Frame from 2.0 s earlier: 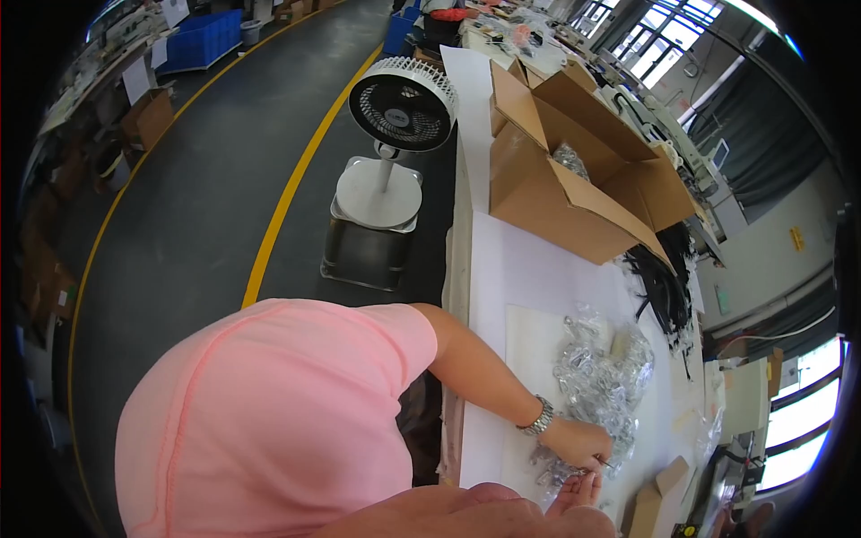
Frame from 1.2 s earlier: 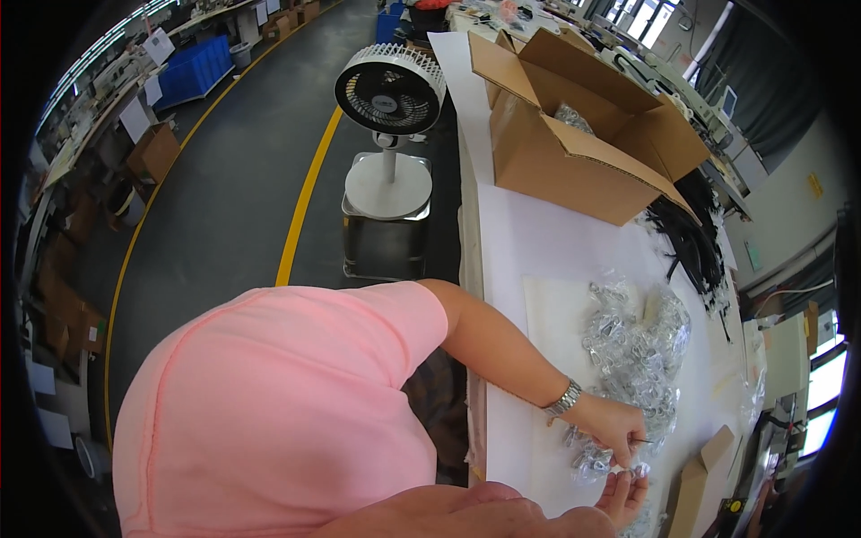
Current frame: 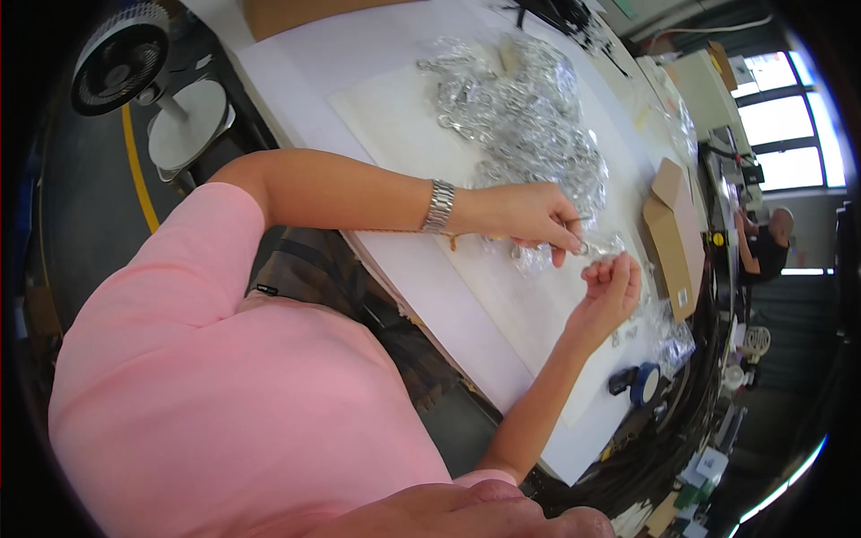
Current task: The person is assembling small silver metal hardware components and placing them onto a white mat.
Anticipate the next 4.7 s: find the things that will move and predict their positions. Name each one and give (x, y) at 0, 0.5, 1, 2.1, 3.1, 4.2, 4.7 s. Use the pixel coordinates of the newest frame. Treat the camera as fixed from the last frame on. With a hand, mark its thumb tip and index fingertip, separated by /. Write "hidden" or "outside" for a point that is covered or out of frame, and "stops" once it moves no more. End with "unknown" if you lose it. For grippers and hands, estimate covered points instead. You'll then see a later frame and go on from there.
thin awl with yellow handle and cord: (570, 222) (564, 222) (569, 232) (560, 169) hidden hidden hidden
silver snap hook in clear wrap: (601, 253) (579, 253) (590, 252) hidden hidden hidden hidden
left hand: (577, 250)/(568, 254) (566, 250)/(581, 244) (578, 249)/(585, 243) (579, 212)/(573, 217) (604, 250)/(602, 243) (592, 232)/(588, 221) (579, 244)/(571, 230)
right hand: (627, 255)/(616, 260) (609, 261)/(595, 247) (596, 255)/(587, 244) (568, 266)/(561, 267) (623, 322)/(617, 315) (591, 259)/(577, 260) (587, 256)/(575, 255)

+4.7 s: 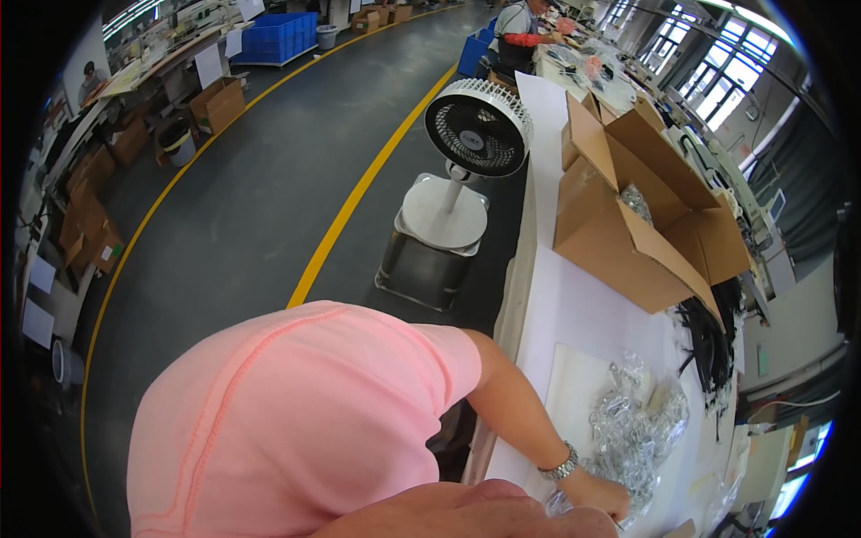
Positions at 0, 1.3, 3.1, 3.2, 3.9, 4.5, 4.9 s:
left hand: (596, 534)/(599, 523) (592, 533)/(581, 531) (599, 529)/(597, 526) stops

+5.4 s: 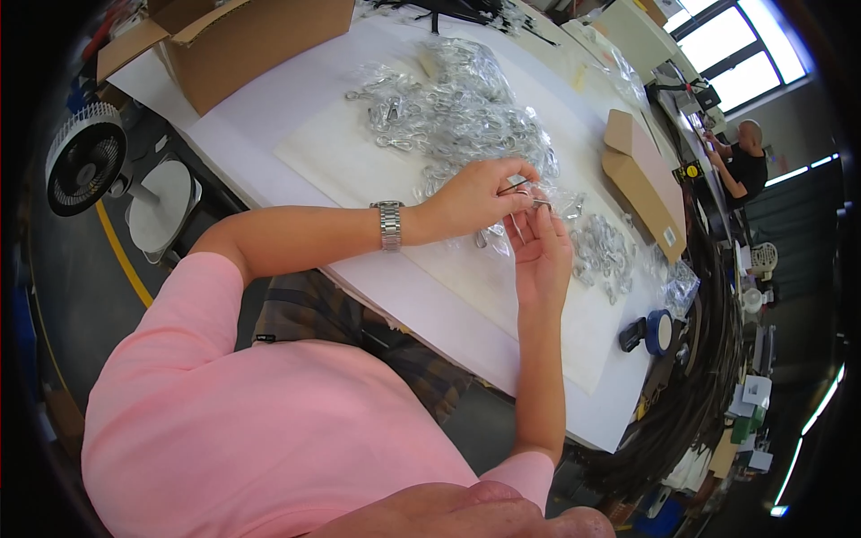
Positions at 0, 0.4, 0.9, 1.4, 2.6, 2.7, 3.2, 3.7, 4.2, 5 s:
thin awl with yellow handle and cord: (510, 188) (506, 162) (522, 171) (519, 175) (499, 154) (502, 156) (503, 160) (494, 151) (504, 164) (509, 166)
silver snap hook in clear wrap: (535, 200) (542, 211) (525, 216) (543, 221) (571, 213) stops
silver snap hook in clear wrap: hidden hidden hidden hidden hidden hidden (502, 214) (517, 208) (521, 199) (536, 199)
left hand: (526, 201)/(532, 183) (528, 182)/(530, 187) (536, 197)/(529, 200) (535, 198)/(546, 201) (499, 165)/(506, 170) (502, 162)/(507, 166) (511, 167)/(515, 178) (511, 161)/(512, 168) (520, 186)/(516, 179) (526, 184)/(520, 188)
right hand: (549, 207)/(535, 192) (560, 205)/(551, 191) (542, 205)/(531, 203) (556, 226)/(540, 226) (571, 220)/(582, 215) (527, 207)/(536, 198) (504, 221)/(516, 217) (523, 202)/(522, 200) (540, 196)/(535, 188) (553, 202)/(551, 186)

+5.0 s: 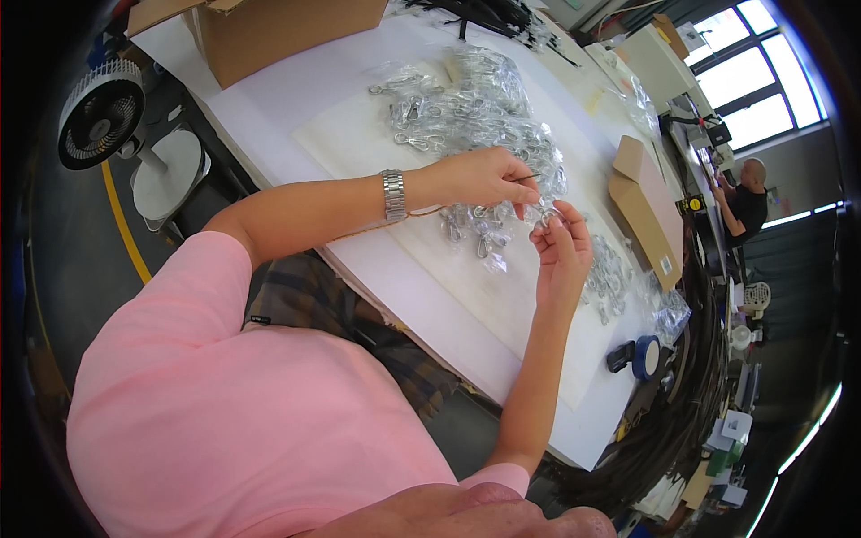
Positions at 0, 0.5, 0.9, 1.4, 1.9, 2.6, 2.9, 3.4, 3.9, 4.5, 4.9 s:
thin awl with yellow handle and cord: (519, 179) (514, 173) (500, 152) (498, 163) (517, 186) (519, 200) (521, 214) (523, 200) (520, 201) (520, 170) (518, 181)
silver snap hook in clear wrap: (542, 214) (522, 218) (513, 194) (518, 205) (537, 222) (546, 230) (546, 238) (542, 225) (536, 222) (540, 204) (540, 209)
left hand: (534, 199)/(528, 202) (534, 201)/(504, 201) (520, 173)/(516, 172) (515, 186)/(496, 190) (540, 198)/(518, 213) (533, 225)/(525, 232) (532, 240)/(525, 250) (535, 229)/(523, 233) (533, 229)/(520, 233) (536, 196)/(534, 202) (532, 202)/(537, 205)
right hand: (558, 219)/(558, 203) (532, 220)/(528, 215) (521, 199)/(519, 196) (530, 207)/(526, 206) (546, 222)/(543, 220) (565, 214)/(548, 216) (570, 217)/(551, 224) (559, 217)/(543, 214) (564, 219)/(545, 207) (584, 224)/(562, 212) (573, 223)/(562, 213)

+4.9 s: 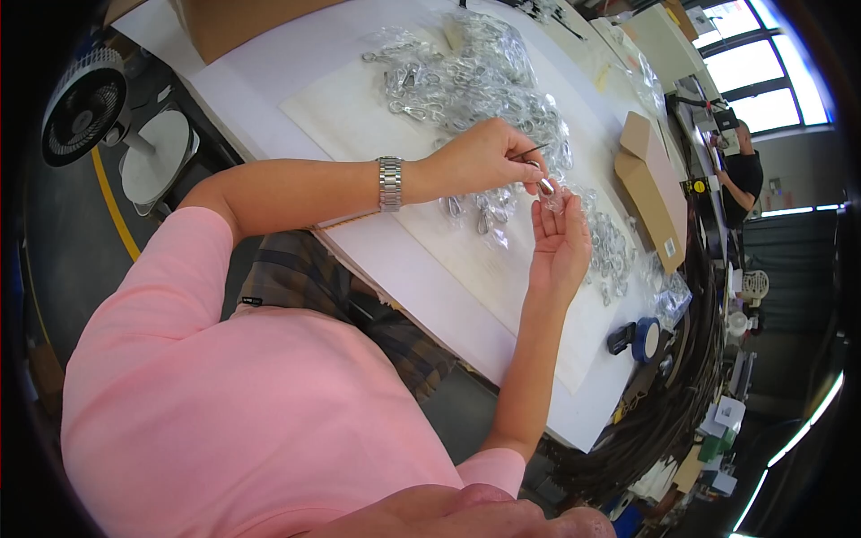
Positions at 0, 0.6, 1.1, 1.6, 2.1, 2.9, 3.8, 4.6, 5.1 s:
thin awl with yellow handle and cord: (523, 153) (527, 164) (530, 142) (528, 161) (510, 143) hidden hidden (533, 177) (533, 168)
silver snap hook in clear wrap: (545, 184) (553, 188) (542, 203) (523, 204) (507, 184) (507, 174) (577, 206) stops
silver snap hook in clear wrap: hidden hidden hidden hidden hidden hidden (499, 208) (527, 200) (531, 215)
left hand: (538, 177)/(543, 179) (540, 179)/(547, 171) (547, 163)/(545, 174) (534, 188)/(525, 186) (519, 170)/(519, 179) (510, 169)/(528, 166) (529, 145)/(527, 158) (528, 190)/(513, 190) (537, 180)/(519, 186)
right hand: (580, 200)/(567, 189) (572, 196)/(569, 174) (561, 194)/(564, 170) (534, 193)/(521, 188) (529, 197)/(512, 193) (519, 181)/(504, 185) (491, 208)/(507, 209) (544, 196)/(531, 198) (539, 204)/(529, 205)

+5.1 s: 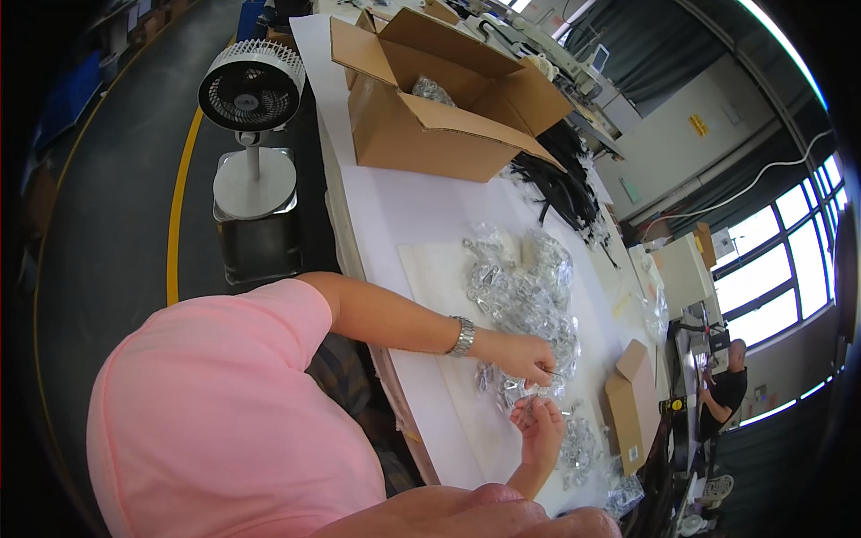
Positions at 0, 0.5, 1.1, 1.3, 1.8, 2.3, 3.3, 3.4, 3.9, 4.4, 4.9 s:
thin awl with yellow handle and cord: (549, 373) (549, 367) (545, 394) (537, 385) (553, 369) (552, 361) (548, 377) (548, 376) (557, 368) (557, 369) hidden
silver snap hook in clear wrap: (533, 406) (531, 398) (546, 410) (538, 399) (557, 387) (553, 388) (554, 400) (552, 401) (535, 399) (540, 395) (546, 397)
left hand: (548, 382)/(533, 382) (551, 380)/(539, 378) (540, 414)/(531, 413) (533, 407)/(527, 408) (553, 390)/(546, 390) (556, 381)/(552, 383) (553, 392)/(541, 391) (551, 391)/(538, 391) (553, 390)/(545, 388) (552, 389)/(547, 394) (542, 391)/(553, 398)
right hand: (542, 399)/(534, 399) (542, 390)/(529, 389) (572, 405)/(561, 391) (560, 398)/(549, 384) (574, 408)/(564, 396) (573, 408)/(565, 395) (561, 402)/(561, 390) (561, 402)/(562, 390) (550, 393)/(537, 387) (545, 401)/(531, 394) (546, 397)/(537, 394)

